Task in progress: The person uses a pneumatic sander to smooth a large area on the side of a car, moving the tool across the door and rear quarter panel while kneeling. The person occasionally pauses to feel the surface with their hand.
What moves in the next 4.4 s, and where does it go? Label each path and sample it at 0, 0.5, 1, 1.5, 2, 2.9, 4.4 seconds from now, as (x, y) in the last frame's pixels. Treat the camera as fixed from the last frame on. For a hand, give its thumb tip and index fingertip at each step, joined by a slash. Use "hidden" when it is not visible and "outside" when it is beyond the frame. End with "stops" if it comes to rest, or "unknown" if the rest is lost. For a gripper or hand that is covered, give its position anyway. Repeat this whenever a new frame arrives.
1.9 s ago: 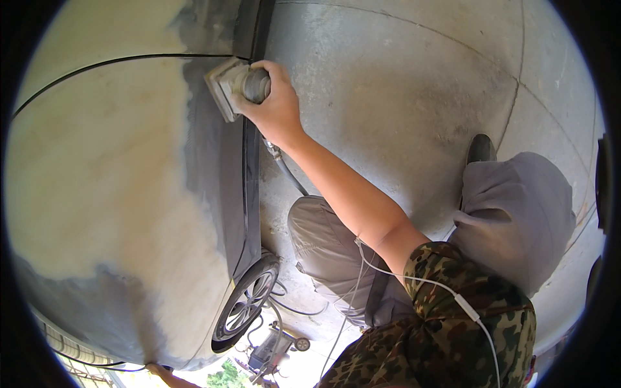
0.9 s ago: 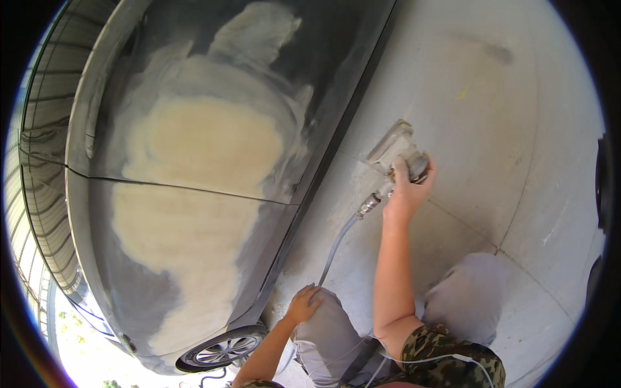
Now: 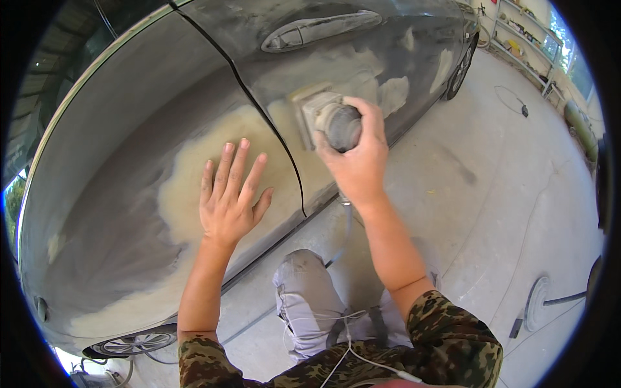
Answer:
pneumatic sander: (328, 120) (294, 90) (280, 90) (290, 91) (304, 85) (329, 71) (308, 61)
gray air hose: (346, 233) (336, 215) (325, 215) (331, 214) (343, 215) (362, 203) (370, 175)
left hand: (265, 188)/(261, 155) (279, 175)/(271, 142) (279, 172)/(268, 144) (277, 172)/(269, 145) (271, 172)/(266, 145) (265, 145)/(264, 106) (356, 196)/(353, 204)
right hand: (321, 136)/(348, 102) (284, 104)/(311, 69) (272, 106)/(298, 73) (283, 105)/(307, 76) (299, 101)/(321, 71) (324, 82)/(342, 57) (301, 83)/(310, 56)

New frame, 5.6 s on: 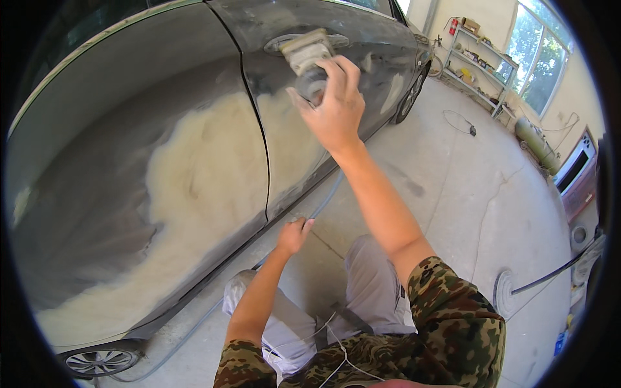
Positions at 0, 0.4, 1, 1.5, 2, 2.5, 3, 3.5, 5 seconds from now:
pneumatic sander: (310, 66) (300, 56) (289, 42) (298, 41) (307, 42) (315, 43) (346, 49) (352, 70) (278, 122)
gray air hose: (326, 200) (338, 214) (353, 224) (354, 221) (341, 219) (320, 214) (323, 213) (340, 221) (227, 300)
left hand: (313, 221)/(304, 227) (321, 236)/(309, 238) (330, 247)/(318, 250) (332, 251)/(319, 254) (323, 250)/(311, 254) (308, 244)/(300, 254) (309, 252)/(299, 261) (304, 257)/(289, 260) (221, 306)/(207, 313)
right hand: (293, 94)/(319, 65) (285, 79)/(313, 44) (279, 61)/(308, 30) (293, 50)/(319, 25) (304, 55)/(330, 31) (302, 65)/(336, 37) (341, 50)/(362, 40) (358, 65)/(365, 63) (273, 130)/(293, 118)

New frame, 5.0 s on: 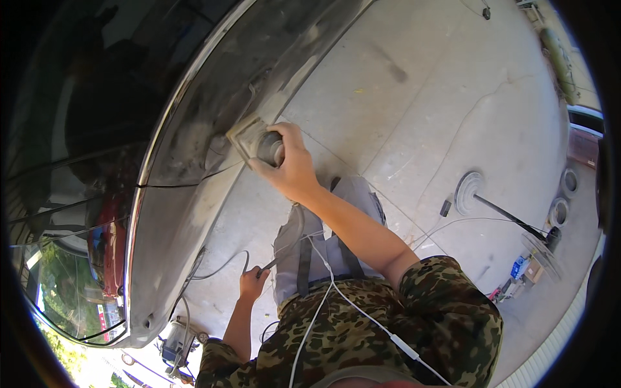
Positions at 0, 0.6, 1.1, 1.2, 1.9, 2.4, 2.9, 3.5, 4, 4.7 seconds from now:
pneumatic sander: (258, 143) (270, 87) (256, 89) (261, 84) (257, 88) (281, 89) (278, 94) (250, 108) (250, 111) (250, 113)
gray air hose: (274, 262) (355, 236) (354, 237) (355, 235) (352, 235) (349, 235) (340, 239) (336, 244) (328, 240) (323, 242)
left hand: (270, 269)/(261, 276) (320, 254)/(303, 256) (319, 253)/(307, 251) (319, 253)/(307, 251) (316, 252)/(305, 251) (311, 256)/(301, 254) (306, 258)/(295, 255) (303, 260)/(291, 260) (300, 257)/(288, 259) (297, 259)/(286, 263)
right hand: (256, 156)/(274, 126) (260, 97)/(278, 68) (247, 99)/(270, 70) (250, 94)/(270, 75) (246, 97)/(264, 84) (269, 86)/(294, 74) (265, 84)/(291, 82) (243, 116)/(261, 91) (244, 125)/(260, 96) (243, 126)/(259, 97)

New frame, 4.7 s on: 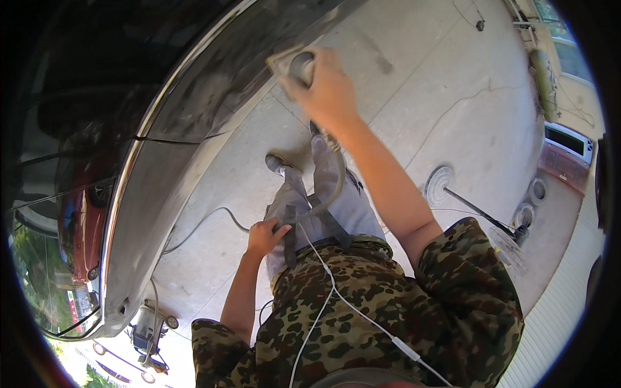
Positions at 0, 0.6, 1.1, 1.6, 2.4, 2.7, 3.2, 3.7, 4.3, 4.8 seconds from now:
pneumatic sander: (294, 69) (239, 109) (239, 98) (242, 101) (270, 86) (265, 92) (228, 121) (298, 53) (296, 49) (293, 52)
gray air hose: (316, 210) (318, 222) (330, 223) (334, 218) (326, 207) (316, 208) (282, 222) (300, 208) (327, 210) (330, 209)
left hand: (290, 227)/(274, 231) (293, 237)/(278, 238) (302, 236)/(289, 233) (302, 233)/(290, 230) (294, 225)/(281, 225) (287, 225)/(272, 229) (274, 230)/(261, 235) (276, 226)/(264, 230) (299, 225)/(284, 224) (301, 225)/(286, 224)
right hand: (283, 83)/(309, 53) (239, 127)/(250, 88) (236, 113)/(252, 81) (235, 118)/(249, 86) (264, 104)/(281, 70) (260, 108)/(278, 75) (231, 148)/(236, 114) (288, 57)/(314, 40) (284, 45)/(301, 40) (278, 41)/(305, 32)

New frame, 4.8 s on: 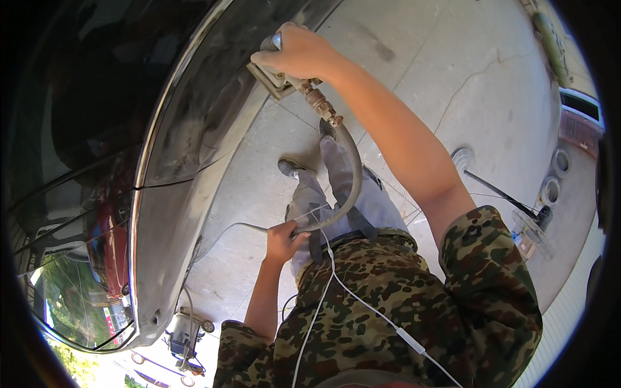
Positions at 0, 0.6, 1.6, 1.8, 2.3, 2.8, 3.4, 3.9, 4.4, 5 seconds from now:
pneumatic sander: (273, 68) (276, 68) (262, 102) (261, 97) (266, 96) (261, 102) (260, 107) (261, 103) (262, 108) (262, 112)
gray air hose: (338, 215) (338, 213) (266, 233) (257, 226) (250, 228) (242, 236) (232, 249) (229, 255) (228, 263) (233, 269)
left hand: (310, 234)/(295, 233) (310, 234)/(295, 233) (263, 257)/(253, 264) (257, 249)/(247, 256) (252, 248)/(243, 256) (251, 253)/(244, 261) (250, 263)/(245, 267) (247, 265)/(245, 270) (248, 267)/(247, 276) (253, 270)/(249, 278)
right hand: (252, 62)/(283, 41) (257, 57)/(284, 48) (282, 97)/(259, 85) (281, 99)/(258, 84) (279, 97)/(262, 82) (277, 99)/(251, 91) (271, 106)/(256, 92) (276, 106)/(255, 92) (270, 110)/(256, 99) (269, 115)/(260, 100)

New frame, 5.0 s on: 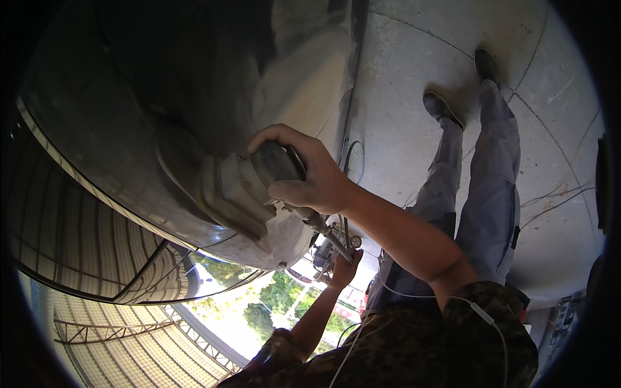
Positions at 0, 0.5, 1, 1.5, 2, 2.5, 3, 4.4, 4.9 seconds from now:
pneumatic sander: (247, 184) (219, 156) (231, 159) (247, 185) (260, 219) (192, 181) (195, 175) (285, 223) (282, 216)
gray air hose: (340, 246) (367, 208) (358, 218) (343, 231) (354, 244) hidden hidden (321, 245) (317, 248)
left hand: (359, 249)/(356, 256) (378, 225)/(372, 230) (373, 234)/(367, 242) (362, 240)/(358, 250) (368, 243)/(366, 246) (384, 225)/(382, 226) (386, 231)/(385, 232) (344, 240)/(344, 237) (345, 237)/(346, 235)
right hand: (258, 188)/(247, 145) (238, 157)/(215, 114) (256, 151)/(230, 117) (254, 202)/(248, 142) (265, 238)/(263, 189) (215, 223)/(197, 166) (217, 216)/(207, 155) (280, 243)/(291, 201) (286, 235)/(279, 187)

